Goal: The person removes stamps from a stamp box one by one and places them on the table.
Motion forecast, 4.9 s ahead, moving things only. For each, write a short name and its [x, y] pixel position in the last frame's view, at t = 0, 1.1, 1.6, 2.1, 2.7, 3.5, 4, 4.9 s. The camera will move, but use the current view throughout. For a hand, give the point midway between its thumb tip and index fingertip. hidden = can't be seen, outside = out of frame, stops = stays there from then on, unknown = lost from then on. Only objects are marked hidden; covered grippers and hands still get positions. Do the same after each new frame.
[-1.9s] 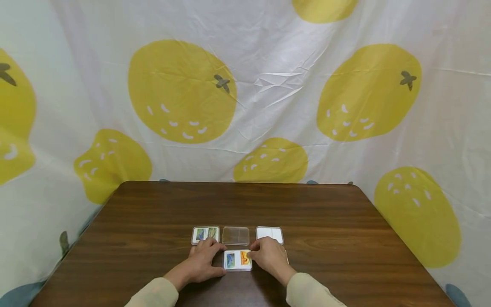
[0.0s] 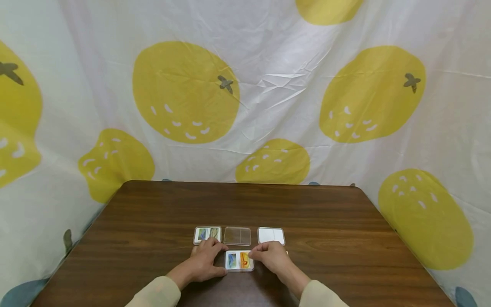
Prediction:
orange stamp: [245, 260] [246, 281] [250, 284] stops
right hand: [252, 249] [252, 267] [255, 271] [255, 268] [254, 270] [253, 276] [252, 258] [238, 245]

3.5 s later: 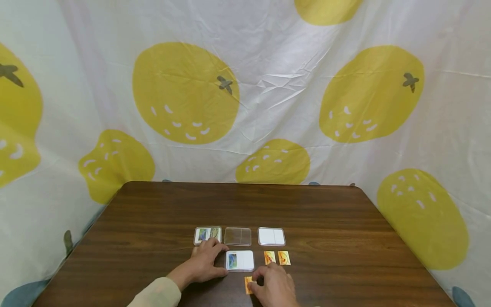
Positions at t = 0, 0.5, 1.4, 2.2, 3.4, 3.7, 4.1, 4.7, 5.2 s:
right hand: [253, 276] [252, 258] [238, 246] [237, 248] [239, 248] [239, 248] [239, 250] [241, 250] [242, 253]

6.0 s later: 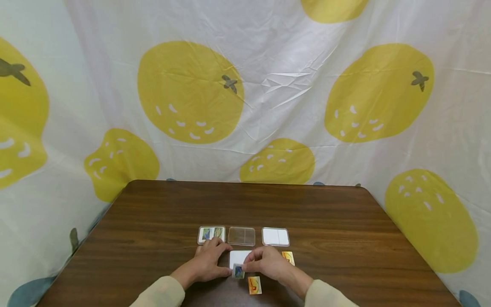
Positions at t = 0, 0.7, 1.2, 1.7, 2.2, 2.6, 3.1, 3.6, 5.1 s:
blue landscape stamp: [239, 271] [236, 281] [236, 283] [239, 286] stops
right hand: [246, 261] [245, 269] [247, 272] [248, 272] [245, 270] [245, 268] [249, 255] [256, 243] [255, 232]

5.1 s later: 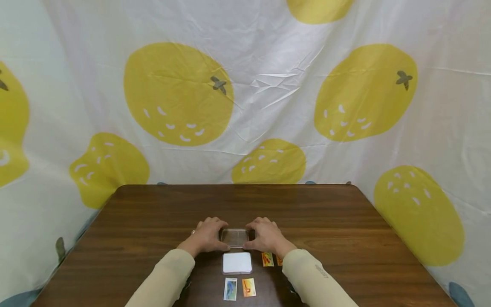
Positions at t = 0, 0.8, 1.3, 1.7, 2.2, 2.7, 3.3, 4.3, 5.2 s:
clear plastic lid: [236, 238] [236, 237] [236, 237] [236, 241] [236, 251] [237, 260] stops
left hand: [233, 232] [232, 234] [232, 234] [233, 237] [233, 245] [234, 254] [234, 257] stops
right hand: [248, 233] [246, 233] [247, 234] [247, 236] [247, 244] [248, 253] [248, 256] stops

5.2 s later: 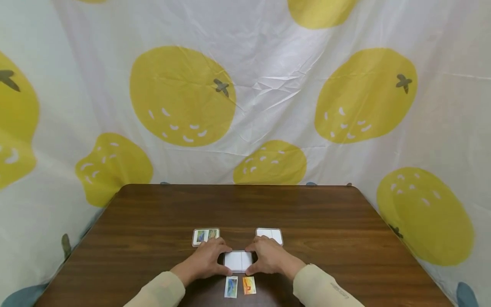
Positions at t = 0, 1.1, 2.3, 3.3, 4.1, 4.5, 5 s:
left hand: [236, 256] [234, 253] [217, 241] [201, 231] stops
right hand: [248, 256] [250, 253] [252, 236] [241, 226] [227, 227] [222, 228] [218, 232]

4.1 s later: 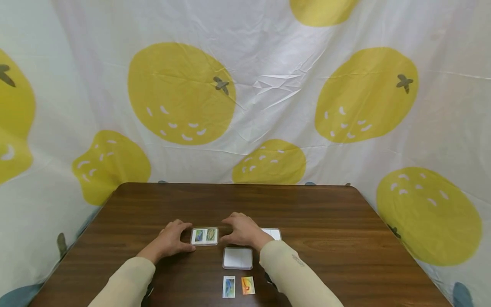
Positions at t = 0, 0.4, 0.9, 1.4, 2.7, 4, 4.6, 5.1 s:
clear plastic lid: [205, 236] [205, 236] [205, 236] [205, 236] [205, 236] [207, 233] [217, 227] [231, 227]
right hand: [226, 227] [221, 227] [217, 231] [216, 232] [216, 232] [219, 229] [229, 224] [241, 225]

